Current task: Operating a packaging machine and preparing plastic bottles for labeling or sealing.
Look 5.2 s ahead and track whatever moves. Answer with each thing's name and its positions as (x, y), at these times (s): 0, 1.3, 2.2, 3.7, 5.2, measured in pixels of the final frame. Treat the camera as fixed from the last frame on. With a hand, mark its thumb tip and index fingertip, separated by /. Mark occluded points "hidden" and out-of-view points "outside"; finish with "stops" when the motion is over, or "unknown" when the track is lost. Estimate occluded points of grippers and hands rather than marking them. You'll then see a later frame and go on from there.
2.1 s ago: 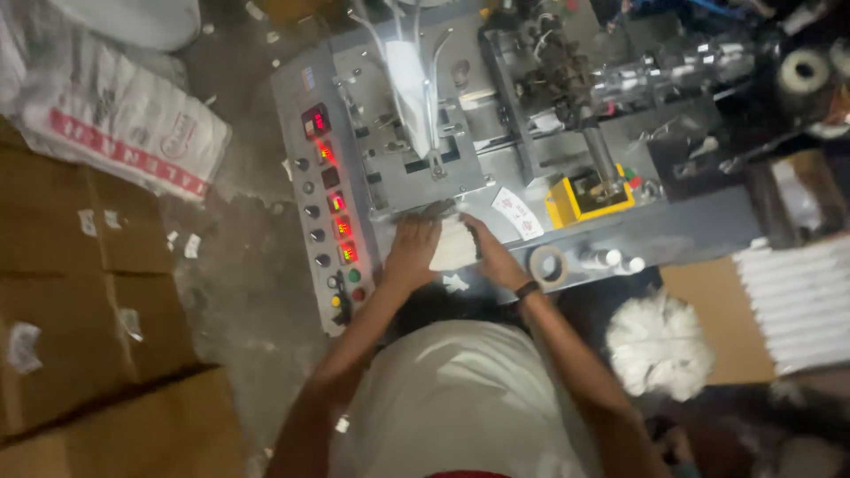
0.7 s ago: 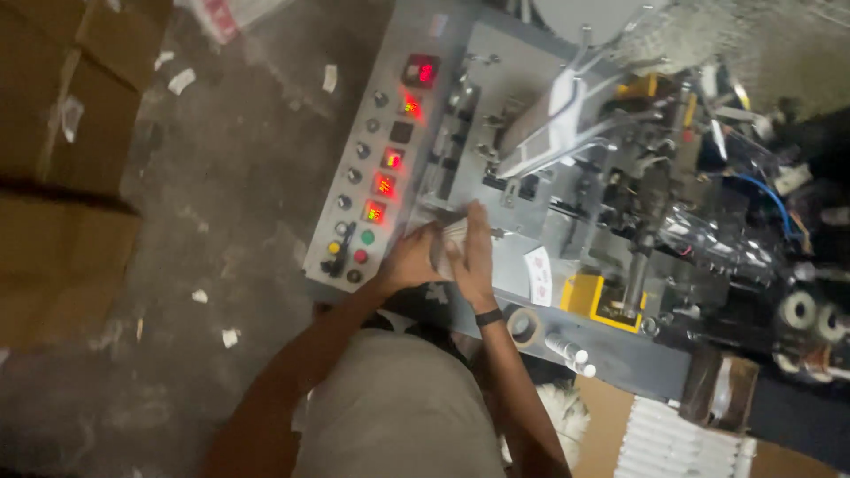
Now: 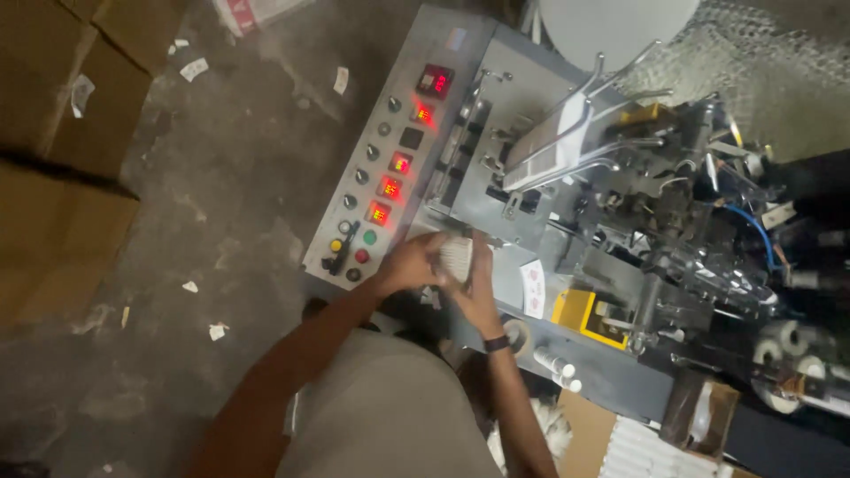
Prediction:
thick stack of white paper cup blanks: (456, 258) (551, 245) (579, 116) outside outside
single printed paper cup blank: (533, 288) hidden (534, 282) (471, 258) (462, 252)
left hand: (445, 278)/(449, 235) (534, 265)/(566, 209) (552, 170)/(549, 171) (465, 241)/(465, 239) (440, 248)/(450, 234)
right hand: (440, 279)/(476, 235) (574, 302)/(651, 291) (531, 306)/(548, 298) (493, 297)/(505, 275) (482, 275)/(491, 267)

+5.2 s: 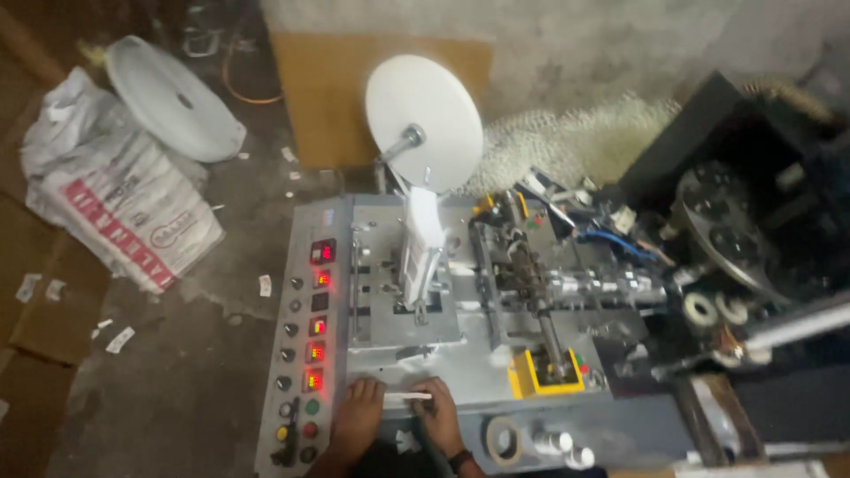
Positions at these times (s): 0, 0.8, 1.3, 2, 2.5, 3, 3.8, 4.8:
single printed paper cup blank: (405, 397) (445, 209) hidden hidden hidden hidden hidden hidden
long stack of white paper cups: (790, 327) hidden hidden outside outside outside outside outside
left hand: (377, 405)/(378, 388) (402, 390)/(390, 369) (409, 397)/(404, 391) (566, 462)/(559, 451) unknown
right hand: (414, 402)/(416, 391) (461, 231)/(452, 214) (622, 263)/(630, 244) (798, 308)/(799, 289) outside unknown

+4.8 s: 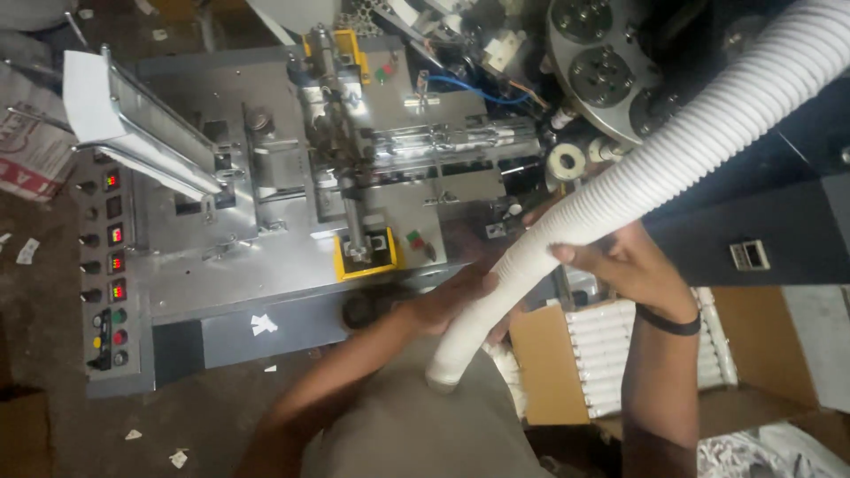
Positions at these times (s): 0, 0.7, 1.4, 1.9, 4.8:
long stack of white paper cups: (624, 193) (415, 280) (501, 270) (455, 229) (356, 179)
medium stack of white paper cups: hidden (474, 217) (453, 210) stops
left hand: (488, 280)/(532, 266) (411, 244)/(414, 228) (416, 259)/(441, 263) (367, 275)/(380, 280) (251, 104)/(238, 82)
right hand: (552, 256)/(542, 215) (455, 221)/(473, 206) (454, 309)/(454, 289) (442, 244)/(455, 234) unknown

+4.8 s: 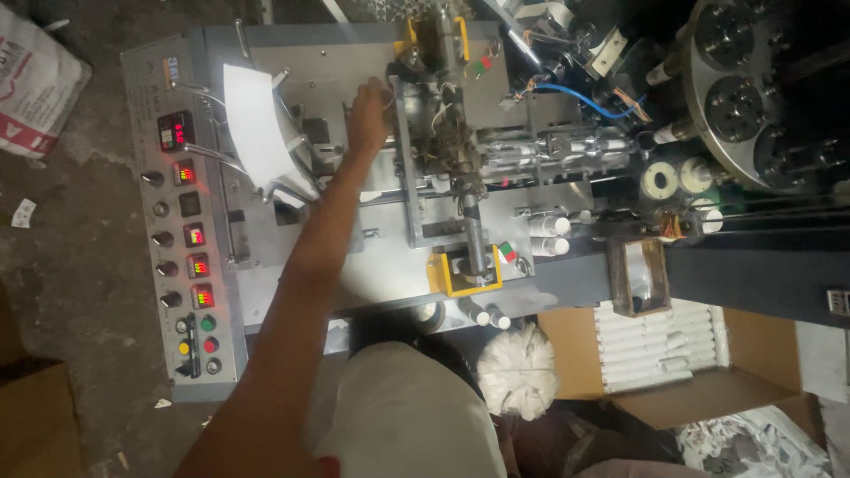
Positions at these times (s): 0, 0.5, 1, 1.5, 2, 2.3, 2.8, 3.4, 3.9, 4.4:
long stack of white paper cups: (550, 247) (550, 247) (550, 247) (550, 247) (550, 247) (550, 247) (526, 299) (514, 376) (540, 377) (532, 379)
short stack of paper cups: (497, 317) (497, 317) (497, 317) (497, 317) (497, 317) (459, 319) hidden hidden (459, 423) (459, 423)
left hand: (384, 108)/(377, 80) (401, 152)/(405, 131) (382, 214)/(375, 194) (430, 386)/(423, 379) (482, 374)/(453, 361) (464, 377)/(431, 370) (470, 384)/(448, 388) (483, 389)/(461, 396) (494, 397)/(467, 402) (500, 389)/(480, 393)

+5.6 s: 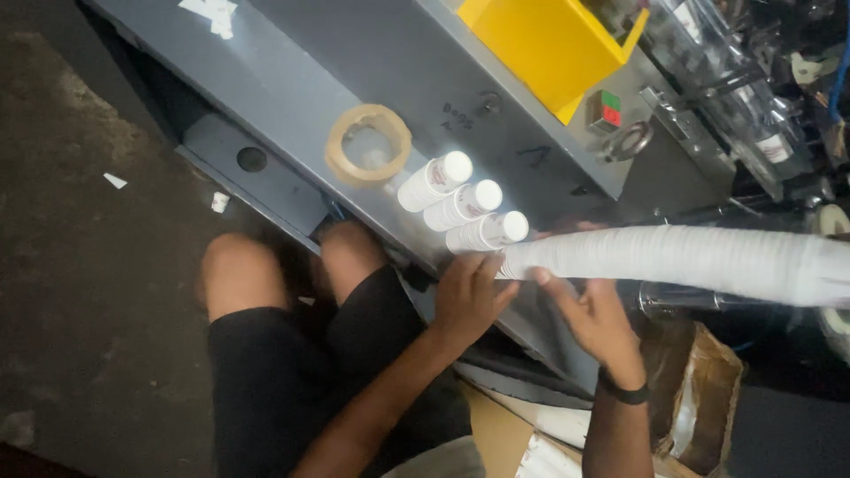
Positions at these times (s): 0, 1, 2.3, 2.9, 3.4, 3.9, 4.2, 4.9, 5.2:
long stack of white paper cups: (677, 259) (634, 285) (634, 317) hidden hidden hidden hidden hidden hidden
short stack of paper cups: hidden (509, 277) (587, 276) stops
short stack of paper cups: hidden hidden (555, 294) (573, 297) (591, 301) (593, 292) stops
clear plastic sleeve: hidden hidden hidden hidden hidden (716, 379) (570, 370) (414, 375) (417, 372)
left hand: (516, 282)/(498, 260) (522, 292)/(507, 266) (529, 320)/(525, 290) (540, 321)/(530, 310) (550, 319)/(540, 300) (580, 370)/(590, 359) (585, 385)/(588, 370) (416, 347)/(397, 357) (381, 360)/(378, 380)
right hand: (545, 275)/(547, 246) (559, 299)/(575, 262) (574, 318)/(615, 288) (587, 285)/(630, 261) (712, 335)/(716, 318) (726, 381)/(723, 376) (582, 438)/(572, 418) (397, 391)/(409, 323) (385, 397)/(392, 364)

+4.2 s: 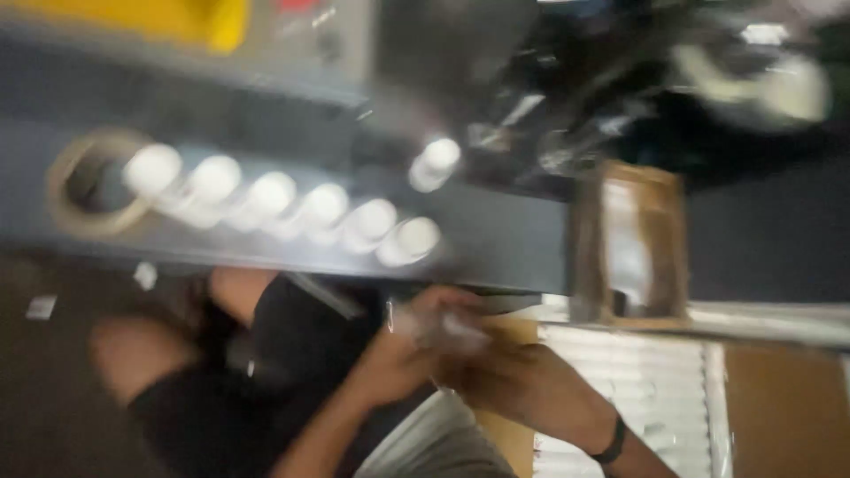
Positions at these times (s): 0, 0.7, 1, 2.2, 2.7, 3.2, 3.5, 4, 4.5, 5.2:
short stack of paper cups: (368, 226) (368, 226) (368, 226) (368, 226) (368, 226) (368, 226) (368, 226) (368, 226) (368, 226) (376, 301)
short stack of paper cups: (409, 242) (409, 242) (409, 242) (409, 242) (416, 414) (333, 408) hidden hidden hidden hidden
clear plastic sleeve: (449, 329) (292, 393) (302, 386) (404, 322) (417, 410) (349, 413) hidden hidden hidden hidden
clear plastic sleeve: hidden hidden hidden hidden hidden hidden (388, 385) (354, 386) (334, 377) (383, 297)
left hand: (458, 342)/(467, 322) (284, 366)/(274, 381) (258, 390)/(266, 407) (376, 364)/(375, 348) (371, 412)/(366, 389) (356, 394)/(357, 378) (363, 391)/(370, 378) (310, 412)/(303, 415) (315, 394)/(323, 393) (333, 367)/(350, 333)
right hand: (484, 393)/(466, 377) (268, 415)/(282, 343) (278, 419)/(290, 383) (434, 325)/(445, 277) (340, 476)/(348, 462) (366, 403)/(361, 362) (365, 418)/(361, 346) (368, 396)/(365, 382) (341, 408)/(343, 406) (393, 348)/(390, 339)

